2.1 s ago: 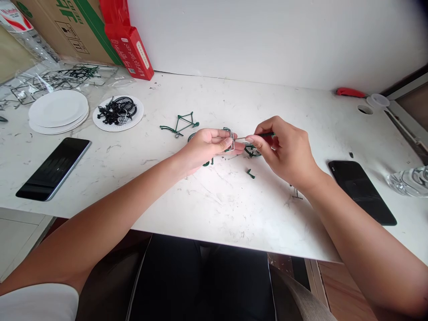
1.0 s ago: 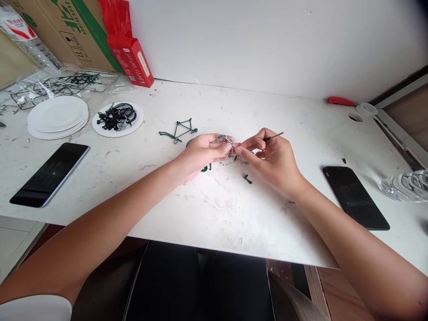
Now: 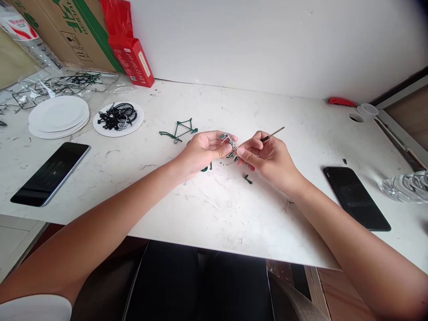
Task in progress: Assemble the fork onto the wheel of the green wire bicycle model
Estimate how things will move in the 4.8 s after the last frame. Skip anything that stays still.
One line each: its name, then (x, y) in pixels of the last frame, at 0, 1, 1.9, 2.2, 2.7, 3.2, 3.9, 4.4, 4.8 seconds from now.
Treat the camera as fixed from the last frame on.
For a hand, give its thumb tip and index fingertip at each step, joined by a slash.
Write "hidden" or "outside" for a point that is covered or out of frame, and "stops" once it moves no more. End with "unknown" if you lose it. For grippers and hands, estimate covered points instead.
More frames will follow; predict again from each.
green and silver miniature bicycle fork assembly: (230, 146) (229, 147) (229, 147) (230, 147) (231, 146) (232, 145) (232, 149) (232, 151) (234, 155)
small black-handled screwdriver: (269, 136) (271, 136) (260, 146) (258, 148) (277, 131) (256, 137) (254, 144) (253, 150) (253, 152)
left hand: (237, 145)/(237, 142) (236, 147)/(238, 148) (236, 150)/(237, 146) (240, 150)/(239, 149) (239, 145)/(239, 146) (238, 145)/(240, 147) (236, 150)/(237, 149) (234, 153)/(238, 152) (240, 157)/(240, 155)
right hand: (232, 153)/(260, 150) (231, 156)/(260, 151) (231, 153)/(257, 153) (234, 149)/(255, 155) (293, 120)/(271, 144) (269, 131)/(252, 140) (268, 141)/(246, 148) (252, 152)/(252, 157) (246, 151)/(266, 163)

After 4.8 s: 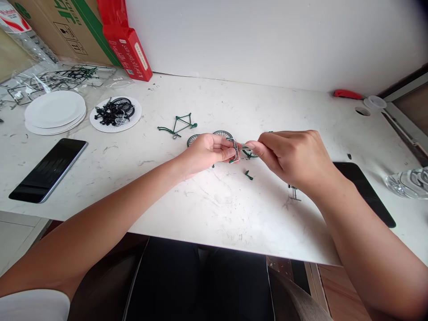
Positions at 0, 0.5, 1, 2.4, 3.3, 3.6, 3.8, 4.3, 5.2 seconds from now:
green and silver miniature bicycle fork assembly: (234, 150) (230, 141) (229, 141) (225, 131) (225, 134) (225, 137) (224, 138) (227, 135) (226, 139)
small black-handled screwdriver: (254, 147) (255, 146) (255, 146) (246, 145) (249, 146) (247, 149) (245, 147) (248, 147) (245, 141)
left hand: (241, 153)/(241, 150) (234, 145)/(235, 146) (234, 149)/(233, 147) (225, 135)/(231, 133) (227, 134)/(234, 134) (225, 137)/(228, 140) (224, 137)/(230, 139) (231, 136)/(238, 132) (225, 136)/(239, 133)
right hand: (247, 145)/(267, 158) (254, 150)/(251, 149) (245, 148)/(253, 153) (236, 146)/(236, 153) (241, 140)/(240, 154) (238, 147)/(236, 155) (239, 137)/(233, 158) (237, 142)/(236, 152) (238, 132)/(233, 154)

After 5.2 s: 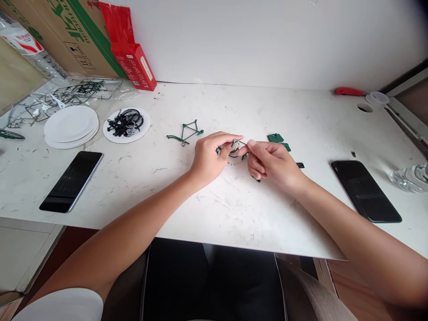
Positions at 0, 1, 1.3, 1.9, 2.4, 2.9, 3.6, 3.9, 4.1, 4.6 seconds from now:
small black-handled screwdriver: (253, 148) (252, 151) (254, 154) (251, 153) (262, 148) (259, 151) (257, 153) stops
left hand: (233, 143)/(246, 140) (228, 146)/(247, 146) (230, 144)/(245, 142) (232, 143)/(244, 144) (242, 143)/(238, 138) (241, 146)/(240, 140) (238, 141)/(239, 141) (238, 140)/(239, 141) (238, 141)/(239, 142) (239, 145)/(240, 143)
right hand: (246, 140)/(241, 159) (245, 144)/(238, 163) (245, 148)/(244, 163) (246, 145)/(238, 163) (246, 142)/(246, 145) (243, 145)/(242, 153) (241, 147)/(243, 157) (241, 148)/(244, 159) stops

